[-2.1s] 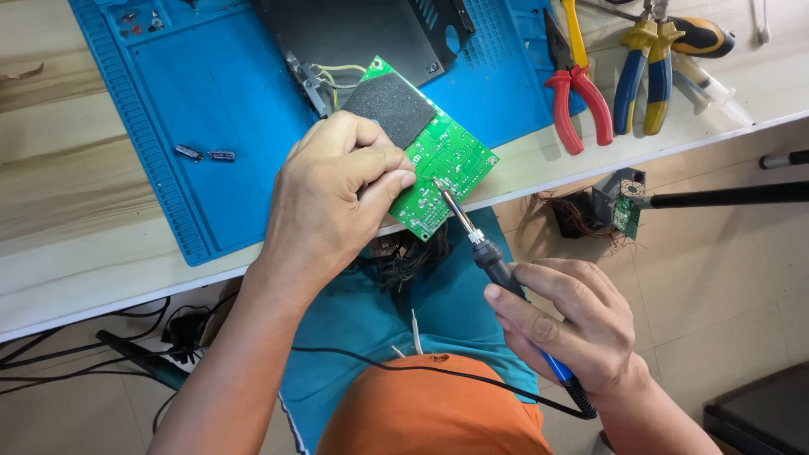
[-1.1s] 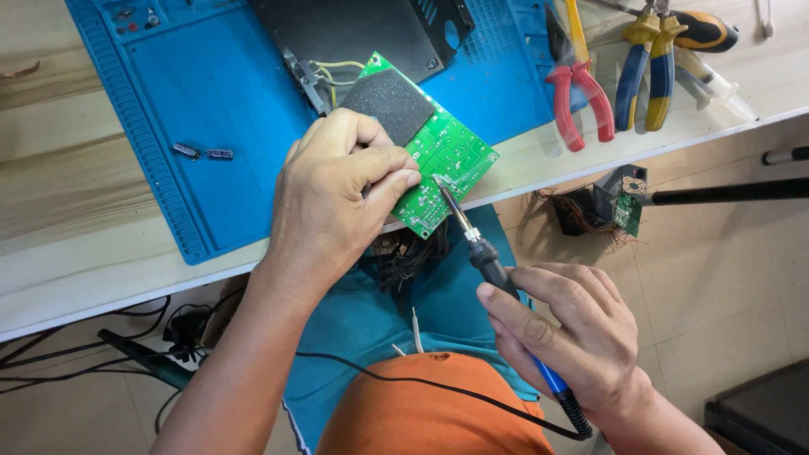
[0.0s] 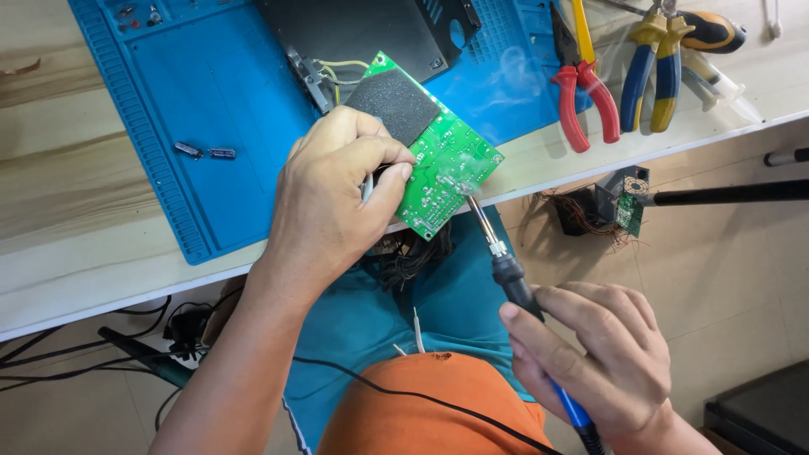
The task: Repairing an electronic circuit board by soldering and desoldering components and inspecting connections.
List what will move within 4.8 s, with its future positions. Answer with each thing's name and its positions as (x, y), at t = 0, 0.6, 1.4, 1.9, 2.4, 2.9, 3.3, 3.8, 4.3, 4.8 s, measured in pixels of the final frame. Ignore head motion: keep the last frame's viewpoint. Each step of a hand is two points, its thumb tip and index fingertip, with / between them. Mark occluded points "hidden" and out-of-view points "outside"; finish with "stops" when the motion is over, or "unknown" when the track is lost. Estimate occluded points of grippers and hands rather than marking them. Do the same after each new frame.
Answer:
blue-handled soldering iron: (526, 306) (545, 275) (539, 271) (540, 268) (540, 266) stops
left hand: (402, 164)/(411, 165) (412, 166)/(415, 162) (414, 170)/(416, 167) (413, 171)/(414, 171) (412, 171)/(415, 173) (415, 172)/(415, 172) (415, 172)/(415, 172) (413, 171)/(416, 172) (418, 172)/(416, 174) (420, 175)/(419, 172)
right hand: (532, 324)/(509, 313) (540, 295)/(551, 267) (538, 289)/(545, 258) (536, 287)/(544, 255) (533, 286)/(544, 257) (534, 285)/(544, 255) (535, 281)/(546, 255) (538, 280)/(547, 249) stops

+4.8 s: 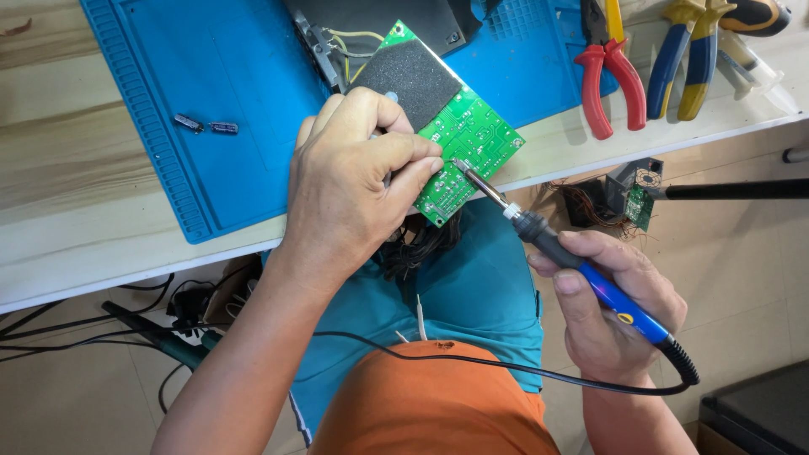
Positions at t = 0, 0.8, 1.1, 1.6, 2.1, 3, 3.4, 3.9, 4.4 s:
blue-handled soldering iron: (564, 255) (565, 256) (565, 256) (575, 285) (526, 287) (524, 281) stops
left hand: (436, 160)/(436, 156) (416, 144)/(430, 143) (420, 149)/(436, 141) (412, 146)/(418, 147) stops
right hand: (558, 275)/(569, 240) (560, 270)/(570, 240) (559, 273)/(570, 240) (561, 310)/(573, 287) (531, 299)/(510, 296) (534, 287)/(506, 288) (527, 292)/(504, 289) stops

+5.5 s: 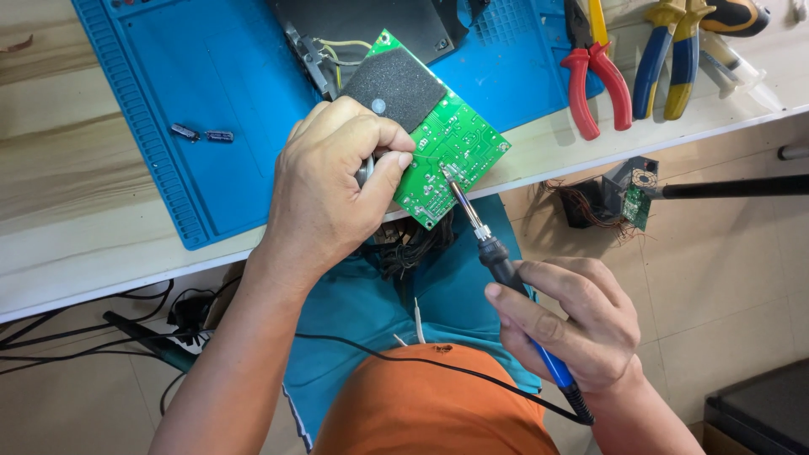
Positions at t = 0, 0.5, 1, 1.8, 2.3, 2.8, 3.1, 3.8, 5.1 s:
blue-handled soldering iron: (511, 282) (509, 278) (510, 278) (523, 279) (510, 279) (510, 278) (513, 280) (581, 301) (558, 309)
white spool of solder wire: (365, 171) (366, 172) (366, 172) (366, 173) (366, 173) (365, 173) (365, 173) (361, 174) (362, 274)
left hand: (404, 150)/(409, 155) (406, 152)/(409, 157) (406, 152)/(409, 154) (407, 152)/(410, 156) (406, 153)/(408, 155) (406, 152)/(408, 155) (406, 152)/(409, 155) (403, 156)/(408, 158) (391, 252)/(404, 253)
right hand: (515, 295)/(493, 291) (511, 292)/(490, 287) (512, 291)/(492, 287) (531, 290)/(507, 288) (513, 290)/(492, 289) (513, 291)/(492, 286) (519, 290)/(495, 287) (561, 330)/(580, 323) (541, 341)/(559, 329)

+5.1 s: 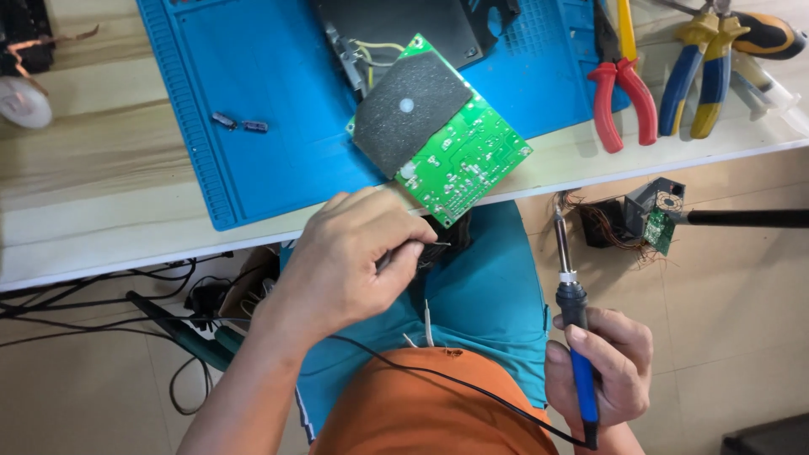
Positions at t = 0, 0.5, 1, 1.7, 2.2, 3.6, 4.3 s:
blue-handled soldering iron: (574, 313) (551, 319) (589, 324) (617, 319) (482, 349) outside hidden
white spool of solder wire: (383, 262) (352, 271) (157, 186) (148, 183) stops
left hand: (414, 241)/(426, 243) (381, 251)/(392, 248) (172, 152)/(165, 141) (342, 201)/(326, 174) (492, 453)/(465, 379) outside unknown
right hand: (554, 344)/(573, 334) (545, 347)/(564, 337) (558, 349)/(578, 341) (564, 346)/(585, 337) (463, 373)/(451, 335) (447, 304)/(444, 286) (453, 293)/(446, 282)

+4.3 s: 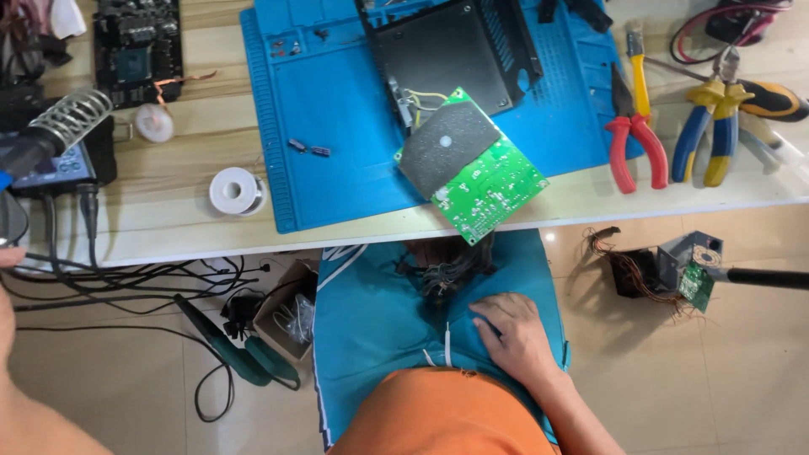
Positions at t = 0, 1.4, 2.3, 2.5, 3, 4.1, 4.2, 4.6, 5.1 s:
green circuit board with black cables: (470, 166) (435, 162) (394, 128) (392, 123) (395, 118) (436, 128) (437, 129) (413, 130) (417, 125)
black metal power supply case: (447, 58) (447, 58) (447, 58) (447, 58) (447, 58) (447, 58) (447, 58) (447, 58) (528, 73)
right hand: (476, 319)/(471, 308) (461, 224)/(460, 202) (415, 204)/(406, 185) (406, 196)/(395, 169) (391, 155)/(387, 146) (433, 168)/(434, 155) (434, 166)/(435, 155) (439, 169)/(439, 146) (455, 178)/(475, 142)

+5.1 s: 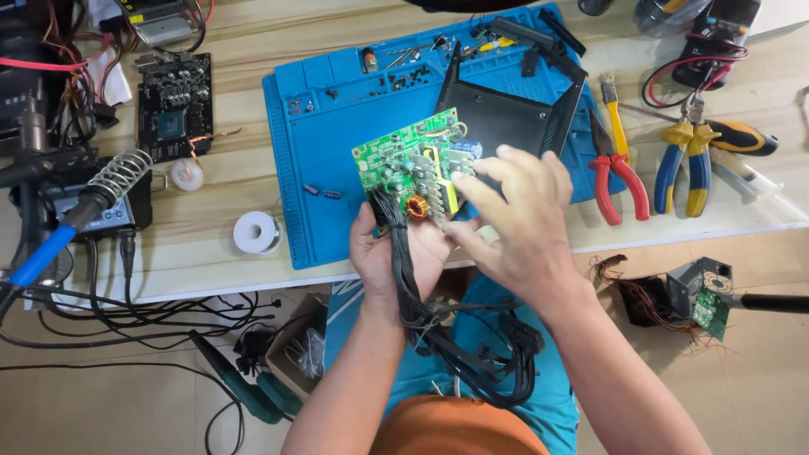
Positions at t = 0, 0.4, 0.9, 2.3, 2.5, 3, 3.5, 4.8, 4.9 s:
green circuit board with black cables: (412, 167) (420, 166) (415, 168) (419, 171) (428, 169) (464, 174) (471, 173) (440, 172) (421, 166)
black metal power supply case: (506, 121) (503, 120) (506, 116) (513, 109) (514, 116) (497, 134) (495, 130) (491, 142) (492, 140)
left hand: (363, 197)/(404, 162) (377, 202)/(402, 183) (415, 254)/(368, 205) (401, 242)/(383, 202) (438, 252)/(406, 206) (476, 260)/(433, 209) (485, 284)/(450, 223) (399, 226)/(395, 198) (380, 219)/(377, 194)
right hand: (447, 212)/(461, 181) (448, 209)/(449, 182) (449, 204)/(447, 178) (461, 198)/(450, 165) (471, 201)/(464, 169) (487, 211)/(488, 194) (478, 251)/(486, 244) (474, 250)/(473, 248) (498, 230)/(499, 219)

